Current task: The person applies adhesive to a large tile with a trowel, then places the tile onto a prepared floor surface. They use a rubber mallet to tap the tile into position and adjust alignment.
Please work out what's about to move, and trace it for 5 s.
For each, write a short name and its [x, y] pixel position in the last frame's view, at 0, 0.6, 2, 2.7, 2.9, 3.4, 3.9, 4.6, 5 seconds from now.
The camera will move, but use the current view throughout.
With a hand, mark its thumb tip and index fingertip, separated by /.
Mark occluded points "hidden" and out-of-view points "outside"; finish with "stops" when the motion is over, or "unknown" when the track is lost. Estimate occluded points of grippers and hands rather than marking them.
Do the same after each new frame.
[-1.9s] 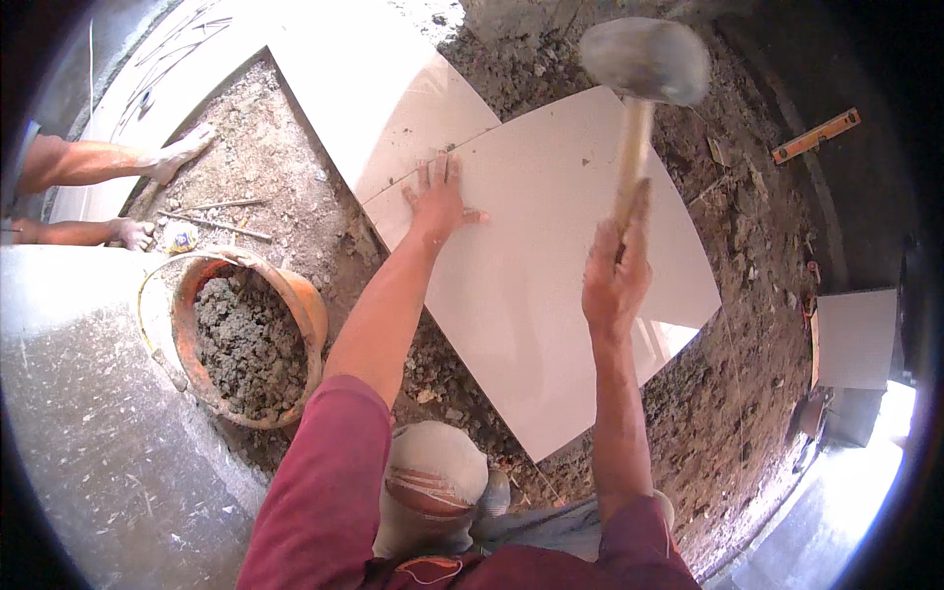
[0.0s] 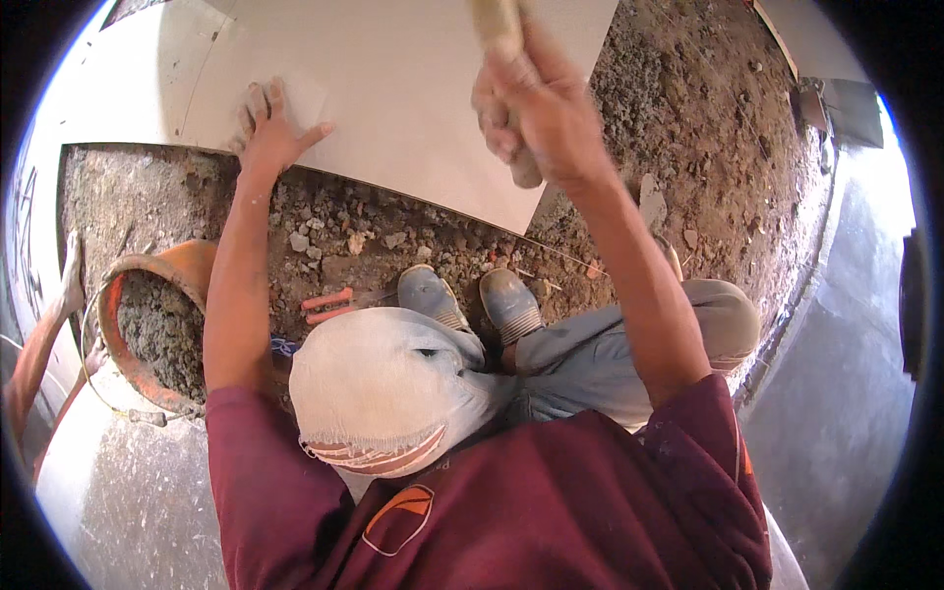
rubber mallet with wooden handle: [496, 22] [433, 75] [373, 3] hidden [324, 11] outside outside outside outside
right hand: [476, 72]/[476, 28] [466, 188]/[479, 126] [416, 63]/[432, 9] outside [377, 30]/outside [366, 38]/[374, 2] [449, 25]/outside [456, 5]/outside outside

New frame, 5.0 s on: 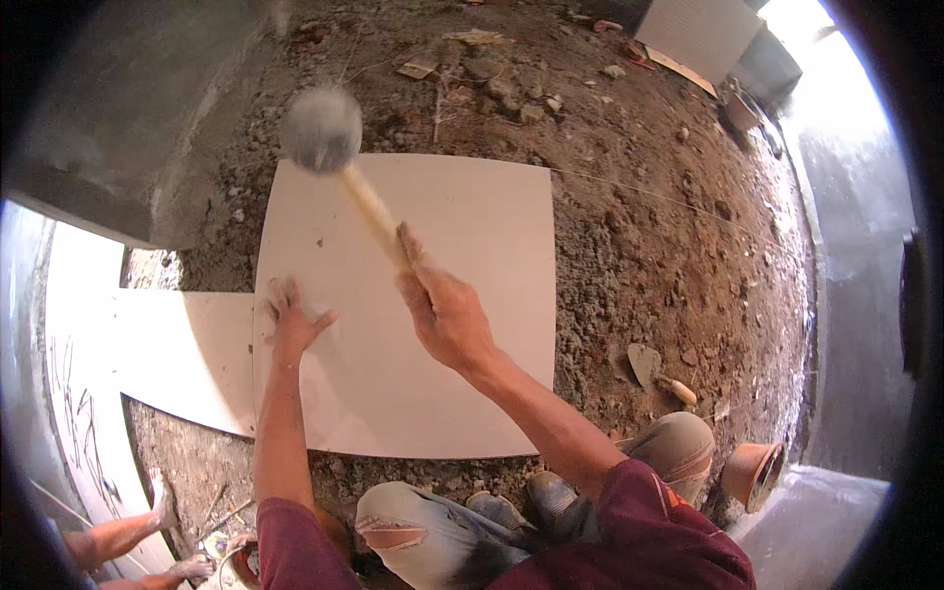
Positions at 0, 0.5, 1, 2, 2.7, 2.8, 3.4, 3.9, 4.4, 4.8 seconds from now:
rubber mallet with wooden handle: [351, 177] [371, 131] [398, 155] [500, 274] [428, 239] [424, 235] [399, 305] [397, 250] [324, 252] [303, 266]
left hand: [337, 318]/[292, 275] [343, 314]/[297, 272] [346, 318]/[301, 278] [380, 362]/[362, 298] [373, 365]/[343, 310] [359, 381]/[316, 335] [322, 396]/[271, 364] stops
right hand: [410, 294]/[415, 244] [418, 252]/[425, 206] [427, 269]/[440, 225] [497, 337]/[521, 297] [471, 346]/[472, 313] [460, 353]/[465, 311] [458, 392]/[449, 355] [415, 381]/[404, 339] [369, 360]/[355, 324] [366, 361]/[353, 318]

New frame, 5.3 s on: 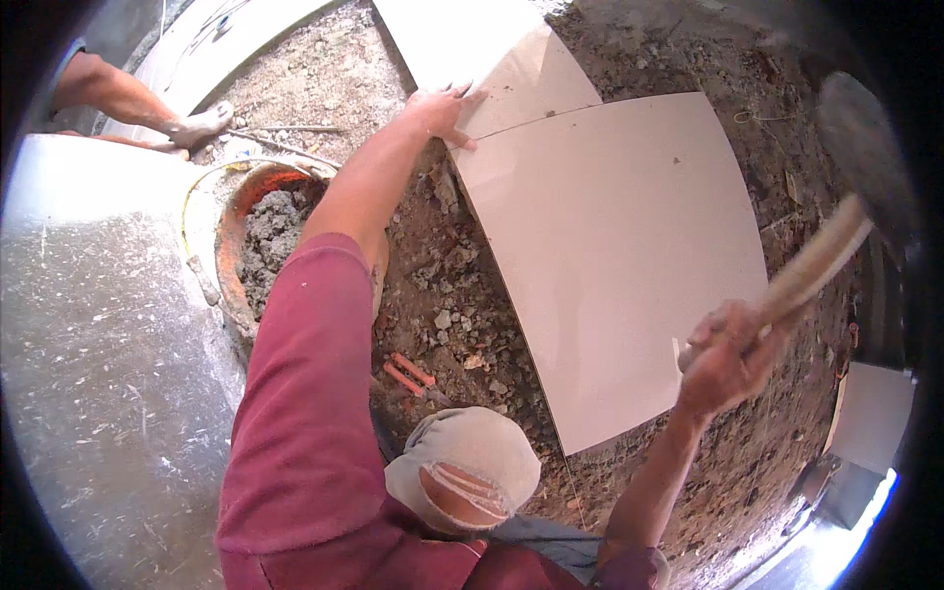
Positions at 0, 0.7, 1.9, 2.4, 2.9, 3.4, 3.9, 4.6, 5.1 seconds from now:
rubber mallet with wooden handle: [844, 229] [790, 166] [746, 261] [643, 225] [787, 265] [809, 233] [675, 199] [681, 374] [743, 340]
left hand: [467, 152]/[485, 91] [461, 152]/[488, 89] [563, 281]/[537, 204] [561, 278]/[535, 202] [558, 273]/[532, 207] [554, 276]/[529, 211] [558, 281]/[530, 210] [530, 284]/[558, 215] [529, 281]/[559, 213]
right hand: [759, 320]/[775, 300] [681, 256]/[713, 230] [670, 318]/[706, 297] [633, 308]/[661, 277] [683, 335]/[727, 320] [686, 288]/[728, 265] [632, 278]/[672, 252] [645, 393]/[678, 372] [710, 410]/[733, 384]

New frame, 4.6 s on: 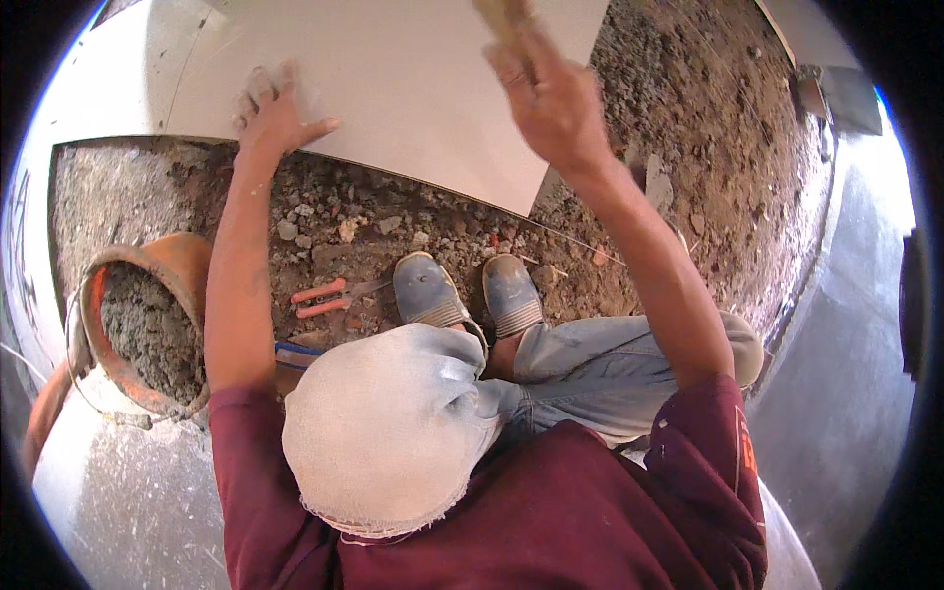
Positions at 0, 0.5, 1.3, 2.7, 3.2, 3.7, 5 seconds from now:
rubber mallet with wooden handle: [501, 15] outside outside outside outside outside outside
left hand: [331, 124]/[290, 60] [329, 123]/[294, 58] [391, 60]/[341, 6] [389, 59]/[339, 4] [290, 52]/[229, 56] [238, 82]/[182, 100] [192, 127]/[165, 77]
right hand: [487, 67]/[503, 19] [590, 21]/outside outside outside [470, 23]/outside [424, 32]/outside [409, 12]/outside

